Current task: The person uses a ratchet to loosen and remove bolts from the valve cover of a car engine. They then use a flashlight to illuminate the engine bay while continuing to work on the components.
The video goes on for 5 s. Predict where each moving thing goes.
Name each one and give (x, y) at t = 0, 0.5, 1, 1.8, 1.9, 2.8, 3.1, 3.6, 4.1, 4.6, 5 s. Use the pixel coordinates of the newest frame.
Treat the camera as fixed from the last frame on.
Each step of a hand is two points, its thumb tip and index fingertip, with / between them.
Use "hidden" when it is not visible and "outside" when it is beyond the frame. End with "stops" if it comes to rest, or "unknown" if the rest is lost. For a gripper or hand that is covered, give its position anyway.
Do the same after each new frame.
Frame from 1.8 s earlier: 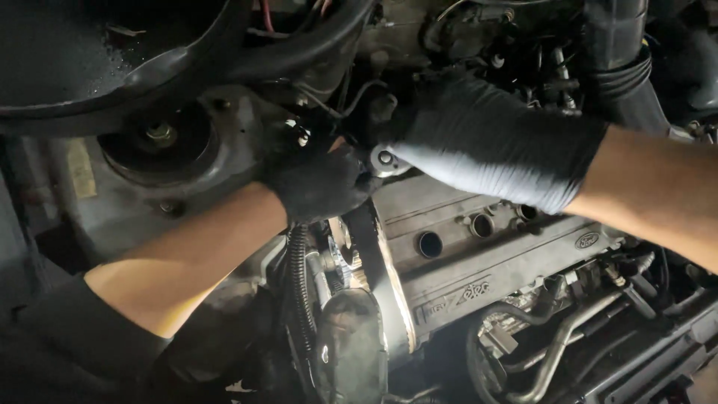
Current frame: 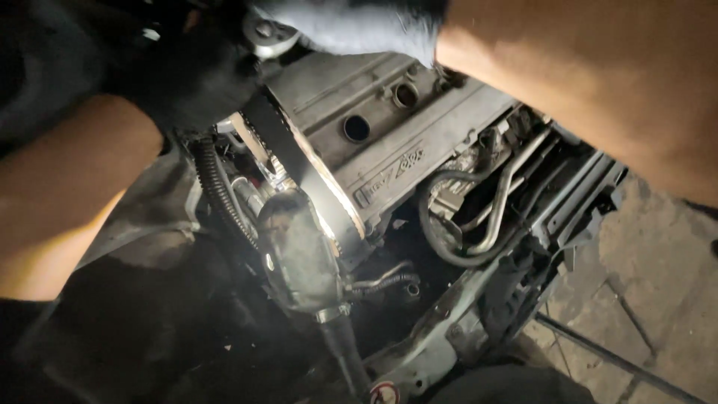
ratchet wrench with dark handle: (275, 34) (262, 51) (272, 44) (255, 57) (264, 53) (276, 26) (259, 69) (264, 66) (281, 68) (269, 59) (280, 69)
left hand: (281, 106)/(274, 102) (276, 90)/(271, 84) (286, 84)/(282, 64) (261, 97)/(249, 101) (274, 87)/(264, 84) (262, 86)/(231, 85) (260, 95)/(232, 89) (261, 92)/(235, 83) (285, 86)/(256, 84) (275, 99)/(256, 101) (284, 92)/(251, 93)
right hand: (281, 41)/(265, 16) (275, 67)/(255, 45) unknown

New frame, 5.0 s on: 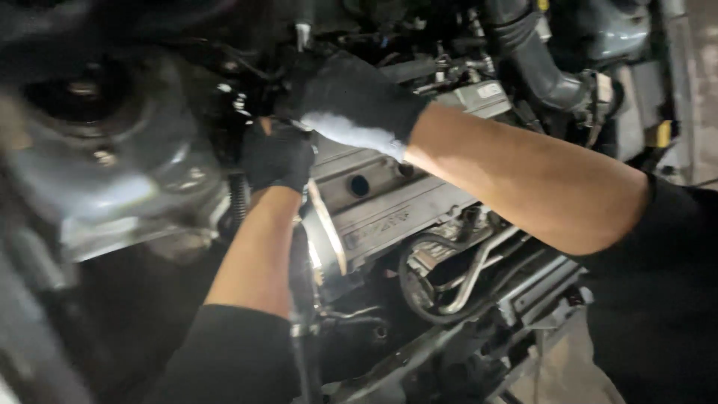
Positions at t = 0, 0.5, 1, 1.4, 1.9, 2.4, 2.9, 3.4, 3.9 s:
ratchet wrench with dark handle: (301, 114) (289, 107) (278, 105) (274, 107) (279, 120) (367, 65) (414, 84) (423, 87) (383, 101)
left hand: (303, 130)/(278, 125) (290, 115)/(272, 105) (280, 112)/(259, 104) (280, 121)/(268, 114) (270, 121)/(266, 113) (282, 132)/(265, 112) (271, 139)/(256, 127) (294, 150)/(270, 111) (375, 106)/(365, 105)
right hand: (304, 117)/(299, 115) (301, 117)/(302, 112) (294, 104)/(293, 95) (301, 117)/(306, 114) (302, 120)/(301, 111) (357, 88)/(354, 54) (408, 93)/(420, 80) (421, 96)/(431, 90) (408, 110)/(410, 110)

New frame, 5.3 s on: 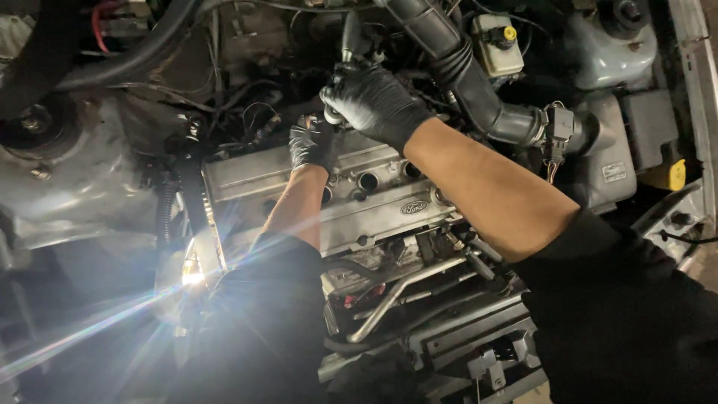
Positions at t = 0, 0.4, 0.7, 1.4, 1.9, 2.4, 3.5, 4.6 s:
ratchet wrench with dark handle: (340, 90) (337, 106) (336, 71) (333, 109) (333, 112) (332, 112) (337, 114) (341, 105)
right hand: (339, 110)/(340, 106) (343, 113)/(351, 115) (328, 111)/(316, 100) (340, 113)/(343, 107) (335, 105)/(342, 104) (339, 100)/(346, 98) (343, 115)/(353, 116) (351, 100)/(355, 96)

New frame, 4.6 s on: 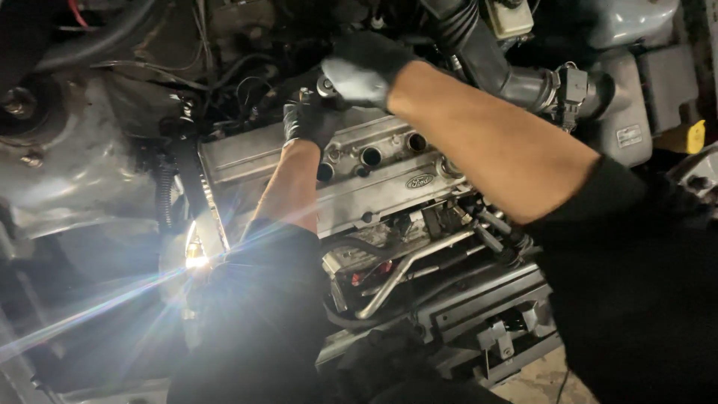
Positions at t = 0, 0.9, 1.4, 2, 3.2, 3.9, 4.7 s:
ratchet wrench with dark handle: (329, 84) (328, 89) (334, 90) (332, 90) (343, 70) (338, 69) (352, 96)
right hand: (337, 78)/(341, 73) (322, 85)/(324, 74) (337, 94)/(333, 77) (352, 103)/(343, 81) (373, 69)/(370, 55) (342, 78)/(330, 45) (374, 106)/(338, 49)

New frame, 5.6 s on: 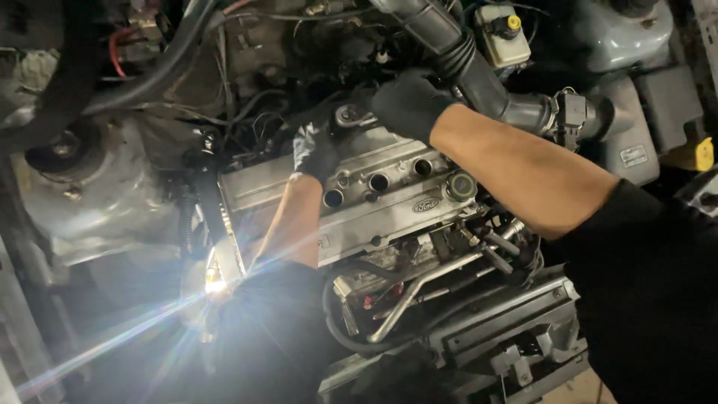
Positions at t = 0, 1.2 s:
left hand: (347, 135)/(326, 120) (356, 129)/(354, 120)
right hand: (392, 110)/(383, 104) (390, 144)/(382, 130)

